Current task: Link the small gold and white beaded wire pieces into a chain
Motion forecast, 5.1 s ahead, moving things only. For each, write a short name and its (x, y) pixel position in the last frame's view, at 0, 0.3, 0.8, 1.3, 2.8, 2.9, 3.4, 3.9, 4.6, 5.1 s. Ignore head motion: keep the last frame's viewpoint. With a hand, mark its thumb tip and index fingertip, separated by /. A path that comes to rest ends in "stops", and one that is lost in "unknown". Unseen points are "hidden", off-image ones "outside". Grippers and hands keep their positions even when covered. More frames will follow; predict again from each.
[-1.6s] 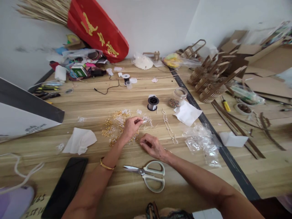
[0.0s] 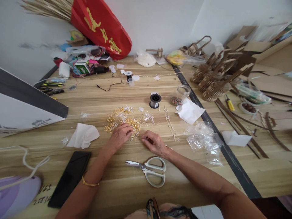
left hand: (132, 131)/(133, 134) (132, 130)/(133, 133) (133, 127)/(133, 127) (143, 121)/(145, 121) (132, 129)/(133, 131) (132, 130)/(133, 131) (127, 128)/(126, 129) (127, 129)/(128, 128) (123, 127)/(124, 127) (128, 129)/(129, 130)

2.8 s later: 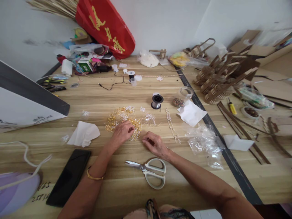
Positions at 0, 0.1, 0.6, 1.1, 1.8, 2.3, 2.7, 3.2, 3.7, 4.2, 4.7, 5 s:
short gold and white beaded wire chain: hidden hidden hidden hidden hidden hidden hidden (142, 140) (160, 149) (160, 149) (141, 134) (141, 135)
left hand: (133, 129)/(134, 131) (133, 130)/(134, 131) (128, 128)/(127, 129) (128, 129)/(129, 128) (124, 127)/(125, 127) (129, 128)/(130, 130) (138, 138)/(140, 135) (141, 140)/(141, 140) (139, 139)/(138, 141) (140, 134)/(139, 136) stops
right hand: (143, 141)/(143, 142) (144, 141)/(143, 142) (143, 141)/(142, 142) (143, 141)/(142, 143) (144, 141)/(143, 142) (144, 140)/(144, 141) (145, 139)/(145, 141) (144, 142)/(143, 142) (160, 130)/(155, 131) (145, 132)/(144, 127) (143, 135)/(143, 136) (143, 137)/(142, 138)

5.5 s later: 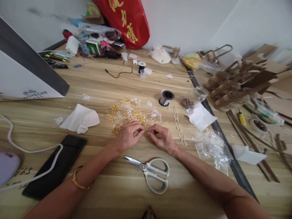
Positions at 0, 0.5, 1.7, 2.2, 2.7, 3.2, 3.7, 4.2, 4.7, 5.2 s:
short gold and white beaded wire chain: (146, 130) (146, 132) (172, 148) (172, 146) (171, 145) (174, 150) (174, 153) hidden hidden hidden
left hand: (143, 131)/(144, 133) (144, 130)/(145, 133) (165, 170)/(169, 155) (160, 159)/(162, 150) (155, 144)/(156, 143) (157, 135)/(159, 126) (151, 137)/(152, 135) (133, 128)/(134, 130) (117, 127)/(118, 129) (123, 129)/(125, 131)
right hand: (149, 133)/(147, 134) (149, 134)/(147, 134) (159, 120)/(158, 121) (158, 122)/(157, 123) (158, 122)/(157, 123) (158, 127)/(156, 126) (161, 133)/(160, 133) (157, 131)/(157, 133) (150, 140)/(148, 140) (150, 139)/(148, 140)

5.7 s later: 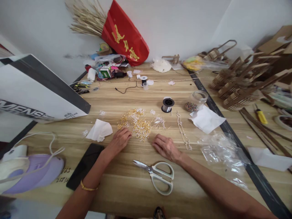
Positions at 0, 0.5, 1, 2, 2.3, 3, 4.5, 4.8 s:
small beaded wire piece: hidden (124, 130) (143, 133) (149, 139) stops
left hand: (131, 136)/(132, 138) (124, 130)/(124, 130) (145, 132)/(144, 133) (150, 140)/(149, 138) (150, 142)/(150, 139) stops

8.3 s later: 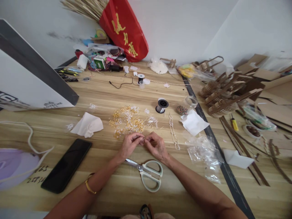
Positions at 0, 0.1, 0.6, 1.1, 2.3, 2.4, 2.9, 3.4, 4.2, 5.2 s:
short gold and white beaded wire chain: (144, 139) (144, 139) (144, 140) (144, 139) (144, 139) (160, 155) (161, 156) (161, 157) (159, 155) (153, 153)
left hand: (144, 138)/(145, 139) (144, 139)/(145, 139) (144, 139)/(143, 140) (144, 138)/(143, 140) (144, 142)/(144, 143) (144, 142)/(143, 143) (143, 142)/(142, 144) (143, 142)/(142, 144) (142, 142)/(143, 144) (145, 146)/(144, 148)
right hand: (145, 141)/(145, 142) (145, 141)/(145, 142) (144, 141)/(144, 142) (143, 142)/(144, 141) (146, 139)/(145, 140) (148, 137)/(147, 138) (160, 139)/(158, 140) (158, 150)/(160, 152) (157, 149)/(157, 151) (151, 139)/(152, 142)

